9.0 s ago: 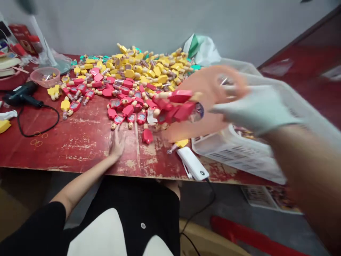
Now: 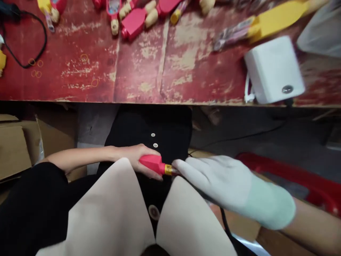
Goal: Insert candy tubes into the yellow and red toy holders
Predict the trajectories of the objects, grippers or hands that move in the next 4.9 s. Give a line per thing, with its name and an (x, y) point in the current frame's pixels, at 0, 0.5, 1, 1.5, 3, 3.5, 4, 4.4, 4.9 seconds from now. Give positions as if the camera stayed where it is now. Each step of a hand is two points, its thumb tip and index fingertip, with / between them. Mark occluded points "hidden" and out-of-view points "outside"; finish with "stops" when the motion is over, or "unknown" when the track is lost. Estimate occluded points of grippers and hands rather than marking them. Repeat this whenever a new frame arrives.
red toy holder: (152, 164) (154, 145) (87, 52) (59, 19) stops
candy tube with yellow cap: (173, 171) (175, 151) (97, 37) (68, 0) stops
red toy holder: hidden hidden hidden hidden (145, 129) (61, 45) stops
candy tube with yellow cap: hidden hidden hidden hidden (169, 130) (67, 27) stops
red toy holder: (133, 23) (133, 23) (133, 23) (133, 23) (133, 23) (110, 64) (134, 68) (138, 69) (131, 86)
candy tube with yellow cap: hidden hidden hidden hidden hidden hidden (172, 34) (176, 72) (163, 91)
left hand: (163, 183)/(153, 168) (162, 162)/(156, 151) (99, 50)/(86, 37) (158, 13)/outside (150, 136)/(140, 128) (110, 57)/(105, 36) (121, 29)/(130, 43) (115, 33)/(129, 44) (87, 43)/(100, 40)
right hand: (189, 170)/(173, 166) (172, 159)/(174, 161) (197, 34)/(195, 29) (180, 14)/(173, 7) (157, 128)/(163, 137) (223, 16)/(237, 18) (168, 49)/(177, 33) (166, 88)/(172, 70) (163, 85)/(154, 113)

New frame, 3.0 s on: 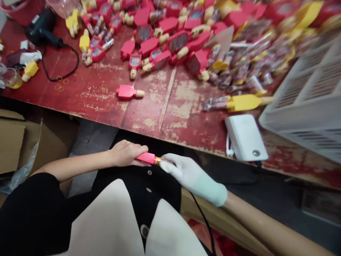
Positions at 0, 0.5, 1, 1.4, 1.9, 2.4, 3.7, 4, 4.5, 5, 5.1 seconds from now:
red toy holder: (146, 158) (91, 73) stops
candy tube with yellow cap: (165, 162) (99, 62) stops
red toy holder: (126, 92) (125, 91) (145, 101) (149, 107) (144, 127) (102, 77) (101, 80) stops
candy tube with yellow cap: hidden hidden (180, 102) (180, 126) (171, 140) (101, 102) (92, 94) stops
red toy holder: (135, 61) (135, 61) (135, 61) (135, 61) (135, 61) (135, 61) (146, 142) (135, 177) (111, 151) (121, 160) (126, 154)
candy tube with yellow cap: hidden hidden hidden hidden hidden hidden (178, 142) (164, 189) (127, 156) (139, 162) (140, 155)
left hand: (150, 165)/(142, 156) (128, 92)/(127, 77) (142, 80)/(147, 89) (140, 85)/(148, 94) (128, 100)/(136, 99) (113, 76)/(105, 75) (152, 150)/(154, 144) (133, 187)/(142, 173) (106, 160)/(116, 152) (119, 165)/(125, 156) (126, 160)/(130, 152)
right hand: (158, 161)/(161, 169) (214, 89)/(224, 92) (176, 106)/(183, 97) (171, 133)/(177, 120) (171, 137)/(159, 150) (165, 106)/(164, 103) (175, 147)/(182, 143) (155, 195)/(166, 187) (118, 161)/(135, 165) (128, 157)/(140, 173) (133, 153)/(142, 162)

